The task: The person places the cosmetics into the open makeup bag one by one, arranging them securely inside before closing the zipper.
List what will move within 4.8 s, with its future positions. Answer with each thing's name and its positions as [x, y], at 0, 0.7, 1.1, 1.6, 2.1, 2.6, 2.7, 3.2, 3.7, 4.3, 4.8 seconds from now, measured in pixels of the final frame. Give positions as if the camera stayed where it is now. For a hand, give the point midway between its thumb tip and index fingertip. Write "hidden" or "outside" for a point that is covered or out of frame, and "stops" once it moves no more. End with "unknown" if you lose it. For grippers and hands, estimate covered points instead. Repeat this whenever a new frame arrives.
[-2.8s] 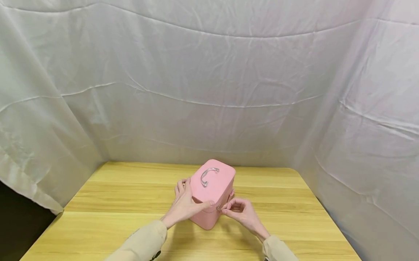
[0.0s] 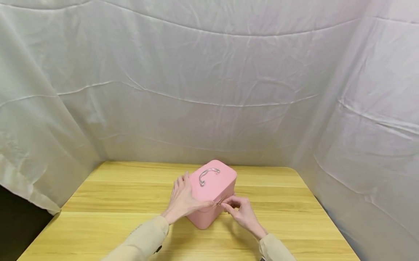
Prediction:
pink makeup case with silver handle: [210, 193] [208, 195] [206, 197] [205, 197] [205, 197] [205, 197] [205, 197] [205, 197] [205, 197] [201, 195] [199, 195]
left hand: [201, 186] [193, 185] [188, 184] [185, 184] [186, 187] [186, 185] [186, 184] [187, 182] [187, 186] [181, 183] [179, 179]
right hand: [223, 205] [226, 203] [230, 203] [230, 206] [229, 208] [228, 209] [228, 209] [235, 208] [236, 206] [229, 210] [227, 213]

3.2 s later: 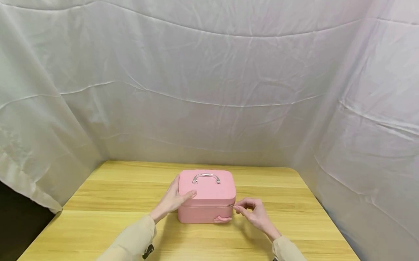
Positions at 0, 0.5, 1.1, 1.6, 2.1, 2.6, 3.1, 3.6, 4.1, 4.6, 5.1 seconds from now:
left hand: [188, 182] [188, 186] [182, 183] [180, 178] [182, 181] [183, 182] [191, 179] [186, 178] [186, 179] [189, 177] [191, 182]
right hand: [236, 208] [237, 205] [230, 210] [228, 212] [226, 210] [226, 211] [221, 213] [219, 214] [222, 214] [230, 207] [230, 205]

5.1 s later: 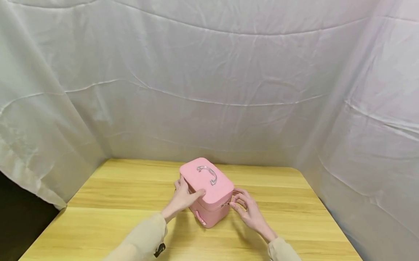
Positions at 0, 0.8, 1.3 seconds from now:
right hand: [233, 204] [224, 209] unknown

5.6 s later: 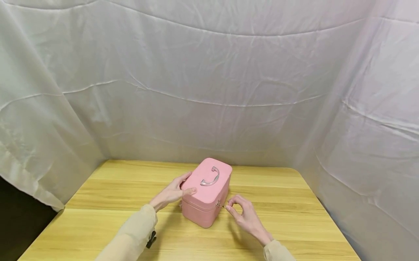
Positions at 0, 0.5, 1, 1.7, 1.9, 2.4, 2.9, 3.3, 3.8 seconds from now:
left hand: [195, 180] [195, 180] [195, 180] [194, 181] [193, 182] [194, 185] [190, 177] [188, 171] unknown
right hand: [228, 208] [230, 207] [226, 198] [221, 194] [221, 194] [223, 193] [228, 193] [231, 189] unknown

